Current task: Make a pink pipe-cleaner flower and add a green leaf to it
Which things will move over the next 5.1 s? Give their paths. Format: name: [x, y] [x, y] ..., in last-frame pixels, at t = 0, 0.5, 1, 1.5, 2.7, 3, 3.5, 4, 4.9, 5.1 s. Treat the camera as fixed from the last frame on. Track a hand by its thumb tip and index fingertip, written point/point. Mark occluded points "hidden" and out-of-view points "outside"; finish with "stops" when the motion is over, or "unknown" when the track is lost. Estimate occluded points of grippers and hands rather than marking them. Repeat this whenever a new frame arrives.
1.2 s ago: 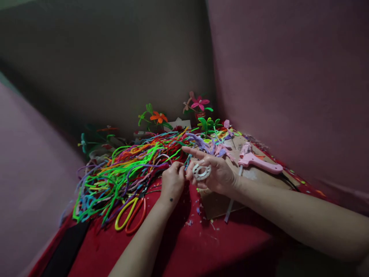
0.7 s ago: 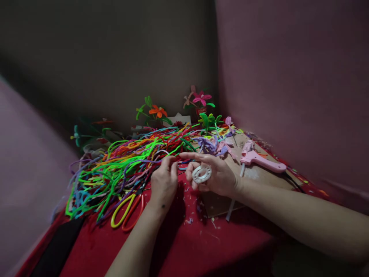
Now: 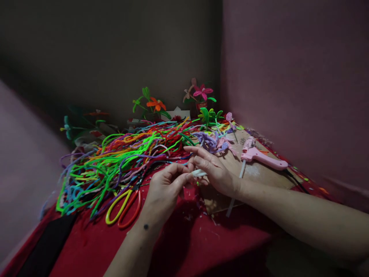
white perforated plastic ring: [199, 174] [201, 172] [204, 183] [204, 182] [204, 186] [204, 183] [204, 184] [205, 185] [196, 185] [199, 180]
left hand: [192, 174]/[191, 177] [190, 175]/[193, 169] [195, 185]/[202, 180] [193, 177]/[199, 176] [195, 178]/[198, 176] [199, 187]/[200, 183] [196, 187]/[201, 189] [195, 181]/[199, 179] [196, 177]/[192, 185] [192, 175]/[191, 178]
right hand: [194, 158]/[184, 150] [196, 151]/[184, 153] [188, 169]/[192, 181] [189, 168]/[188, 178] [188, 172]/[194, 194] [189, 173]/[192, 185] [189, 177]/[191, 186] [188, 175]/[191, 189] [192, 168]/[184, 159] [193, 164]/[185, 157]

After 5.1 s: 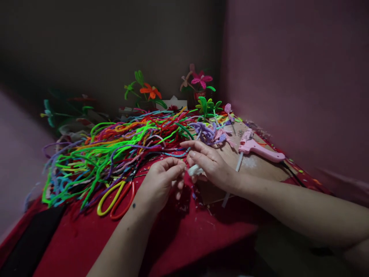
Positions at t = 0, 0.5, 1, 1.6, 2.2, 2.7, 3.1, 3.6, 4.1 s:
purple pipe-cleaner flower with stem: [201, 130] [201, 130] [201, 130] [201, 130] [200, 114] [200, 107] [199, 112] [210, 87] [217, 96]
white perforated plastic ring: [195, 171] [196, 170] [188, 178] [204, 174] [208, 174] stops
left hand: [189, 166]/[187, 169] [191, 164]/[190, 170] [190, 171]/[188, 171] [185, 158]/[186, 158] [187, 154]/[189, 157] [193, 160]/[193, 154] [192, 155]/[190, 164] [187, 155]/[186, 151] [186, 159]/[190, 160]
right hand: [190, 154]/[181, 148] [189, 154]/[181, 150] [189, 166]/[178, 150] [202, 181]/[192, 162] [199, 150]/[194, 148] [192, 143]/[193, 145] [190, 147]/[194, 149] [202, 121]/[207, 125] [216, 114]/[218, 114]

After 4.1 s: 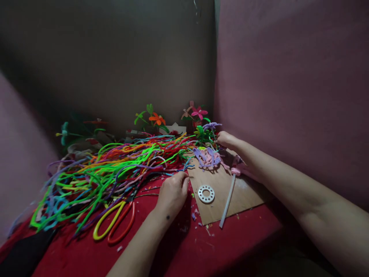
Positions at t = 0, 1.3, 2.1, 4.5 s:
left hand: [187, 179]/[190, 180] [190, 184]/[191, 185] [170, 182]/[174, 183] [138, 159]/[140, 156]

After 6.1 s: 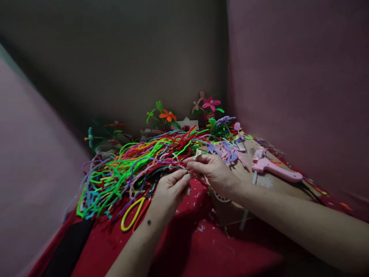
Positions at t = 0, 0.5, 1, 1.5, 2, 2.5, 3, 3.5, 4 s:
wire stem with cream stamens: [196, 156] [195, 157] [190, 158] [188, 171] [187, 176] [187, 181] [187, 188] [188, 188] [188, 180]
scissors with yellow and red handles: [140, 209] [140, 209] [142, 207] [144, 207] [153, 212] [163, 208] stops
left hand: [192, 175]/[193, 186] [189, 178]/[191, 177] [159, 189]/[160, 187] [138, 215]/[142, 208] [150, 220]/[154, 203] [148, 215]/[158, 195] [146, 219]/[160, 199] [145, 221]/[160, 201] [146, 221]/[157, 201]
right hand: [188, 164]/[184, 164] [188, 163]/[188, 166] [188, 166]/[186, 169] [192, 176]/[191, 174] [196, 182]/[192, 178] [197, 184]/[192, 182] [199, 188]/[194, 187] [201, 189]/[195, 186] [198, 185]/[193, 180]

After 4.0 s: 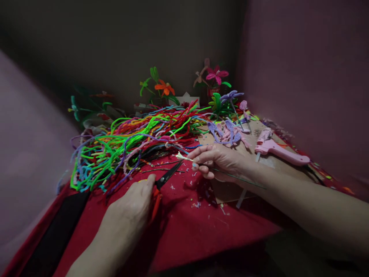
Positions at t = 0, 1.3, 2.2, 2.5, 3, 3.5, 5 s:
wire stem with cream stamens: [186, 158] [185, 151] [184, 150] [169, 142] [151, 135] [159, 140] [165, 142]
scissors with yellow and red handles: [156, 188] [157, 188] [125, 186] stops
left hand: [140, 197]/[152, 178] [156, 195]/[158, 178] [182, 160]/[184, 162] [178, 147]/[178, 149] [159, 140]/[161, 141] [170, 146]/[170, 148] [170, 148]/[173, 150]
right hand: [196, 164]/[190, 159] [192, 162]/[189, 151] [190, 166]/[186, 148] [186, 171]/[184, 161] [178, 190]/[176, 180] [181, 190]/[185, 197] [203, 171]/[192, 175]

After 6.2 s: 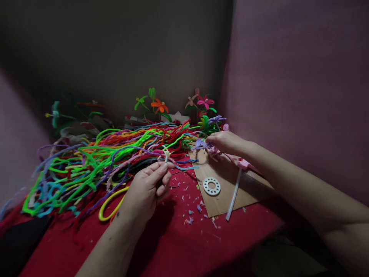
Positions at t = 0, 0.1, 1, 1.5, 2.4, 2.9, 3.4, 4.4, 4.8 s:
wire stem with cream stamens: [167, 157] [167, 157] [169, 159] [167, 159] [181, 167] [179, 167] [169, 165] [191, 187] [200, 191]
pink pipe-cleaner petal: hidden hidden hidden hidden [189, 169] [191, 170] [183, 159] [198, 202] [210, 195]
pink hot glue gun: [245, 165] [245, 165] [245, 165] [245, 165] [245, 165] [245, 165] [247, 161] [230, 158] [229, 162]
left hand: [169, 165]/[173, 167] [169, 165]/[173, 167] [172, 167]/[175, 169] [172, 168]/[174, 168] [183, 179]/[183, 175] [186, 180]/[183, 187] [180, 176]/[178, 177] [231, 206]/[226, 213] [243, 206]/[220, 228]

